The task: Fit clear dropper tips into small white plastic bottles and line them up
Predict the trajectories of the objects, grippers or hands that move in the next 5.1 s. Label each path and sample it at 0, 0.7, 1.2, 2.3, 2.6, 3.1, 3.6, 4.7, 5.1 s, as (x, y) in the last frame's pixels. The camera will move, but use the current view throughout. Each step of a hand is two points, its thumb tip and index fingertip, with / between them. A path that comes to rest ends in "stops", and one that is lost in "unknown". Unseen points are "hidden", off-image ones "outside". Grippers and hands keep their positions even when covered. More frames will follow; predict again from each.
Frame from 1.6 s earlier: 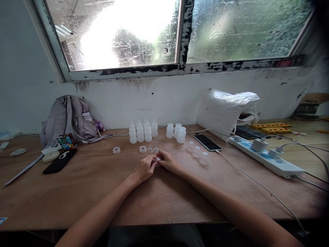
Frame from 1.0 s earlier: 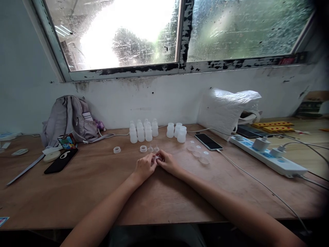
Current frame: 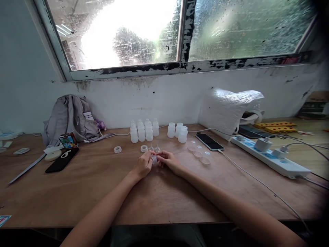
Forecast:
white plastic bottle: (183, 135) (183, 135) (183, 135) (181, 136) (182, 136) (155, 159) (152, 163) (153, 157) (151, 159)
white collar with clear tip: (155, 160) (153, 162) (152, 161) (152, 161) (152, 161) (146, 151) (151, 152) (160, 146) (159, 147)
left hand: (151, 157)/(156, 155) (156, 165)/(157, 159) (155, 162)/(155, 160) (157, 163)/(156, 160) (157, 163)/(156, 159) (147, 152)/(147, 146) (153, 155)/(153, 150) (160, 161)/(158, 155) (154, 154)/(156, 154)
right hand: (157, 157)/(156, 156) (156, 158)/(160, 162) (155, 158)/(157, 162) (180, 131)/(183, 124) (182, 132)/(184, 129) (156, 151)/(156, 142) (150, 172)/(149, 150) (161, 147)/(160, 143) (163, 148)/(160, 143)

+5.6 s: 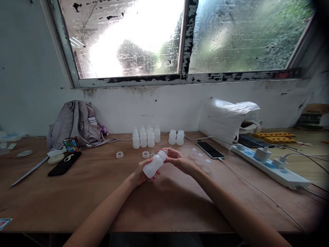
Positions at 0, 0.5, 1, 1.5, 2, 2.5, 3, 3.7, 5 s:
white plastic bottle: (153, 167) (154, 167) (154, 167) (156, 168) (156, 168) (159, 173) (157, 168) (163, 170) (161, 139)
white collar with clear tip: (162, 156) (164, 156) (163, 157) (165, 157) (165, 156) (167, 163) (165, 156) (168, 158) (162, 132)
left hand: (151, 158)/(159, 164) (153, 158)/(161, 165) (152, 159)/(160, 164) (155, 161)/(162, 166) (154, 160)/(162, 166) (161, 166)/(163, 169) (160, 166)/(162, 165) (165, 178)/(163, 161) (126, 156)/(121, 151)
right hand: (167, 158)/(161, 151) (168, 153)/(163, 151) (170, 156)/(163, 149) (168, 153)/(164, 151) (169, 154)/(165, 150) (166, 155)/(173, 162) (166, 157)/(161, 154) (163, 156)/(164, 158) (160, 146)/(162, 141)

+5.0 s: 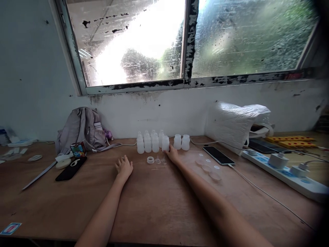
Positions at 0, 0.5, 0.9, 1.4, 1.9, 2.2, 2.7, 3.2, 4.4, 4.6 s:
white plastic collar ring: hidden (147, 166) (149, 162) (155, 164) (157, 166) (157, 166) (157, 166) (158, 167) stops
clear dropper tip: (164, 161) (164, 163) (161, 163) (159, 163) (158, 164) (158, 165) (158, 165) (158, 166) stops
left hand: (131, 162)/(126, 156) (151, 166)/(148, 163) (151, 163)/(151, 157) (158, 166)/(157, 160) (158, 166)/(160, 162) (156, 164)/(158, 159) (155, 168)/(157, 161) (157, 169)/(158, 163) (157, 166)/(159, 164) (157, 166)/(159, 164)
right hand: (164, 151)/(167, 145) (164, 165)/(163, 157) (162, 165)/(162, 161) (160, 166)/(162, 162) (159, 166)/(160, 163) (159, 165)/(159, 167) stops

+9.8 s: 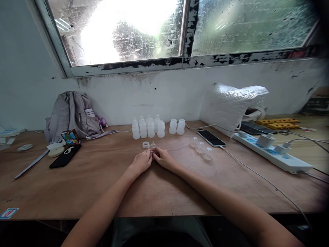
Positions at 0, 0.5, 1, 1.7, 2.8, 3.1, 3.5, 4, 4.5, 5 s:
left hand: (152, 156)/(151, 154) (150, 154)/(151, 152) (152, 153)/(153, 149) (151, 152)/(153, 150) (152, 156)/(153, 151) (151, 155)/(153, 150) (151, 153)/(153, 150) (152, 151)/(152, 151) (152, 152)/(152, 152) (150, 150)/(149, 147)
right hand: (154, 154)/(152, 154) (153, 154)/(152, 154) (154, 152)/(152, 152) (154, 152)/(153, 153) (155, 154)/(153, 153) (155, 154)/(153, 154) (154, 153)/(153, 153) (154, 151)/(154, 153) (153, 152)/(154, 154) (158, 145)/(156, 145)

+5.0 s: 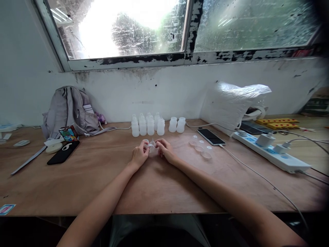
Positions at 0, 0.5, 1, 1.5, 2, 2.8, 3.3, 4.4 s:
white plastic bottle: (173, 125) (172, 125) (172, 129) (165, 141) (159, 150) (164, 149) stops
white plastic collar ring: (153, 152) (153, 149) (154, 147) (153, 150) (151, 150) (155, 148) (154, 147) (154, 145)
left hand: (149, 148)/(149, 145) (153, 155)/(150, 148) (154, 154)/(154, 143) (157, 155)/(155, 143) (158, 156)/(155, 144) (155, 150)/(156, 143) (151, 146)/(154, 143) (154, 148)/(153, 142)
right hand: (158, 143)/(156, 143) (174, 125)/(175, 118) (173, 123)/(174, 122) (162, 147)/(165, 137) (167, 151)/(157, 143) (165, 154)/(162, 146) stops

